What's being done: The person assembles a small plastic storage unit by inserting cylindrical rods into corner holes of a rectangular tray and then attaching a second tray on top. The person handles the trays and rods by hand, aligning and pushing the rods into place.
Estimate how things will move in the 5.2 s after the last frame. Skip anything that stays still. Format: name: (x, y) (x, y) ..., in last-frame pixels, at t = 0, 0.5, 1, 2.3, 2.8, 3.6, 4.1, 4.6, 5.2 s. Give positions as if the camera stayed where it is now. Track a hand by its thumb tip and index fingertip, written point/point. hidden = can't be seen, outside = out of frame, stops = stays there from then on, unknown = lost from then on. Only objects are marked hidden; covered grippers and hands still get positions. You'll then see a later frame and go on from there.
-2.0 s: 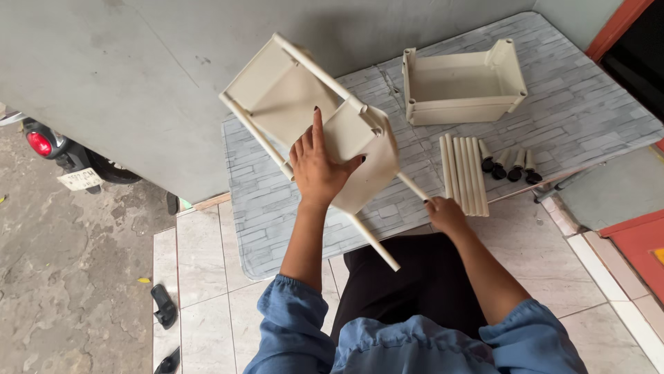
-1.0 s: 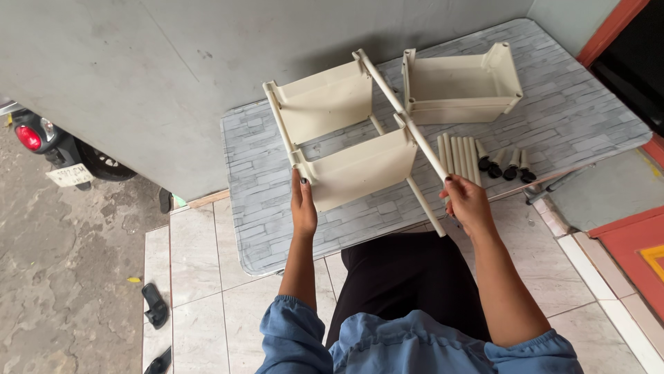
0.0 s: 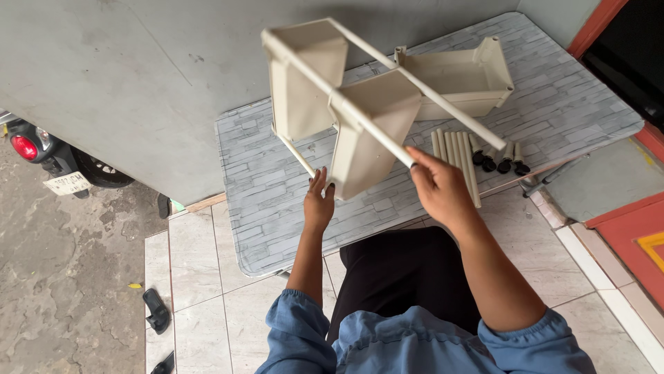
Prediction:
cream two-tray plastic rack: (342, 109) (324, 118) (326, 121) (319, 125) (318, 125) (315, 120) stops
cream plastic rod: (382, 136) (370, 176) (382, 200) (376, 181) (374, 179) (397, 187) (435, 167) (427, 160) (426, 167)
cream plastic rod: (461, 116) (447, 120) (450, 133) (446, 121) (445, 120) (443, 119) stops
left hand: (333, 184)/(325, 167) (304, 152)/(313, 146) (314, 139)/(325, 139) (316, 133)/(328, 143) (316, 133)/(328, 142) (313, 132)/(324, 140) (311, 130)/(322, 140) (309, 137)/(319, 146) (311, 136)/(321, 145)
right hand: (413, 169)/(406, 152) (404, 205)/(397, 183) (402, 202)/(380, 210) (389, 195)/(406, 193) (394, 191)/(396, 205) (425, 219)/(428, 224) (437, 204)/(444, 211) (424, 187)/(425, 171) (432, 190)/(433, 174)

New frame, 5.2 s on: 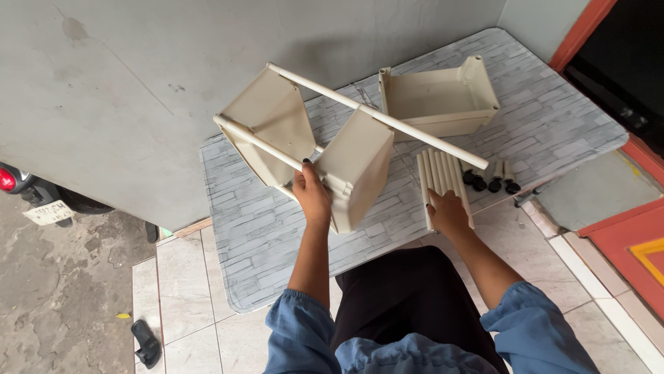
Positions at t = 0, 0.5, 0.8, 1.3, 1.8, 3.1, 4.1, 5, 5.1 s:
cream two-tray plastic rack: (306, 148) (305, 147) (304, 153) (299, 157) (298, 155) (288, 157) stops
cream plastic rod: (436, 142) (428, 169) (420, 174) (390, 199) (391, 200) (406, 199) (400, 190) stops
left hand: (305, 163)/(316, 172) (288, 158)/(300, 163) (288, 159)/(266, 157) (342, 142)/(328, 157) (345, 140)/(330, 164) (340, 135)/(330, 161) stops
right hand: (430, 208)/(431, 191) (482, 154)/(452, 165) (443, 174)/(417, 188) (408, 203)/(397, 217) (402, 212)/(403, 232) (413, 187)/(414, 216) (403, 205)/(411, 181) (413, 205)/(398, 212) (413, 207)/(400, 212)

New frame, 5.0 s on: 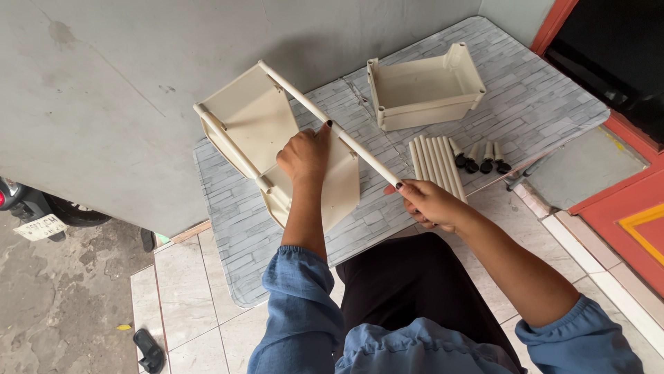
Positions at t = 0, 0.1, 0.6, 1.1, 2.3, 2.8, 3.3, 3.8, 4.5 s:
cream two-tray plastic rack: (281, 149) (280, 148) (281, 145) (279, 146) (277, 142) (275, 143) (278, 148) (280, 151) (329, 153)
cream plastic rod: (388, 176) (387, 176) (389, 175) (399, 164) (409, 175) stops
left hand: (328, 124)/(320, 151) (328, 124)/(320, 151) (330, 123)/(320, 149) (327, 123)/(319, 149) (324, 125)/(314, 149) (323, 125)/(314, 153) (311, 126)/(302, 130) (261, 144)/(245, 145) (304, 165)/(323, 154)
right hand: (402, 188)/(388, 197) (402, 190)/(390, 196) (398, 195)/(403, 175) (423, 189)/(406, 194) (411, 206)/(408, 186) (406, 205)/(409, 186) (382, 183)/(383, 171) (355, 169)/(355, 152) (422, 162)/(431, 138)

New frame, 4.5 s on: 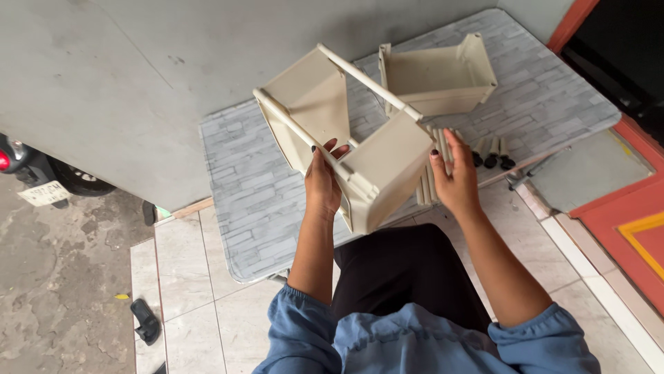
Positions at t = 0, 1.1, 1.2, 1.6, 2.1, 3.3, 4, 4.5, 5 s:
cream two-tray plastic rack: (342, 140) (350, 146) (351, 146) (354, 144) (356, 148) (335, 151) (336, 151) (326, 153) (330, 151)
left hand: (316, 150)/(336, 141) (315, 150)/(326, 151) (315, 150)/(328, 151) (316, 148)/(327, 143) (327, 150)/(313, 139) (372, 114)/(378, 111) (371, 117)/(375, 113) (360, 109)/(367, 108) (357, 102)/(355, 108)
right hand: (435, 153)/(445, 130) (345, 192)/(359, 166) (346, 201)/(357, 170) (352, 184)/(357, 157) (422, 135)/(419, 133) (395, 147)/(388, 154) (395, 152)/(386, 147) (382, 168)/(379, 168) (382, 152)/(378, 156)

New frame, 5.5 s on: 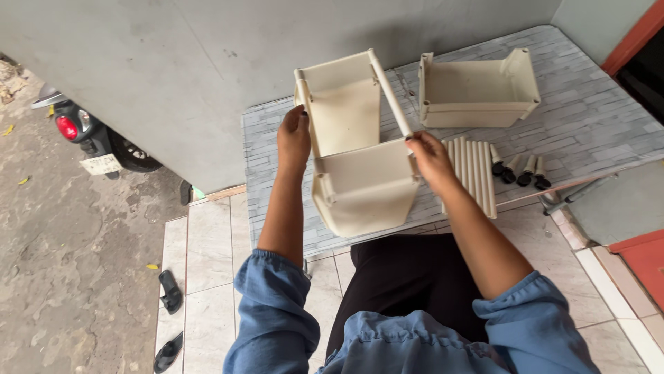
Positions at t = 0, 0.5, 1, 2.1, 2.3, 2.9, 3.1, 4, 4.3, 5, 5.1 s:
cream two-tray plastic rack: (355, 143) (361, 144) (354, 144) (361, 141) (352, 131) (350, 153) (352, 152) (369, 138) (369, 141) (378, 146) (378, 147)
left hand: (304, 115)/(302, 107) (323, 140)/(338, 143) (300, 147)/(321, 148) (319, 189)/(326, 195) (294, 180)/(306, 182) (306, 139)/(318, 135) (329, 132)/(334, 132) (341, 152)/(334, 158) (352, 151)/(348, 154) (338, 136)/(331, 122) (324, 133)/(316, 128)
right hand: (408, 141)/(405, 144) (421, 135)/(416, 141) (403, 144)/(411, 128) (361, 158)/(364, 148) (398, 151)/(395, 148) (432, 166)/(421, 164) (431, 179)/(423, 175) (445, 188)/(442, 191) (434, 186)/(427, 193) (454, 144)/(441, 153) (449, 135)/(431, 149)

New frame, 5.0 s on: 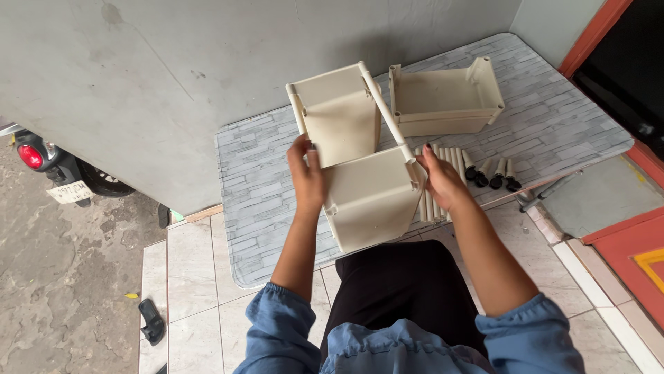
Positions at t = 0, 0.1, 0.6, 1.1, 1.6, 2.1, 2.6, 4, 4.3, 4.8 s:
left hand: (313, 148)/(307, 135) (300, 146)/(292, 141) (312, 157)/(333, 161) (311, 155)/(326, 164) (310, 149)/(329, 154) (307, 130)/(320, 136) (315, 129)/(323, 138) (317, 153)/(337, 156) (312, 143)/(304, 140) (381, 107)/(372, 114)
right hand: (428, 148)/(417, 158) (422, 140)/(407, 154) (402, 128)/(390, 141) (398, 126)/(394, 140) (395, 125)/(399, 121) (338, 167)/(345, 165) (337, 170)/(347, 168) (345, 153)/(351, 157) (414, 125)/(411, 129) (419, 139)/(415, 143)

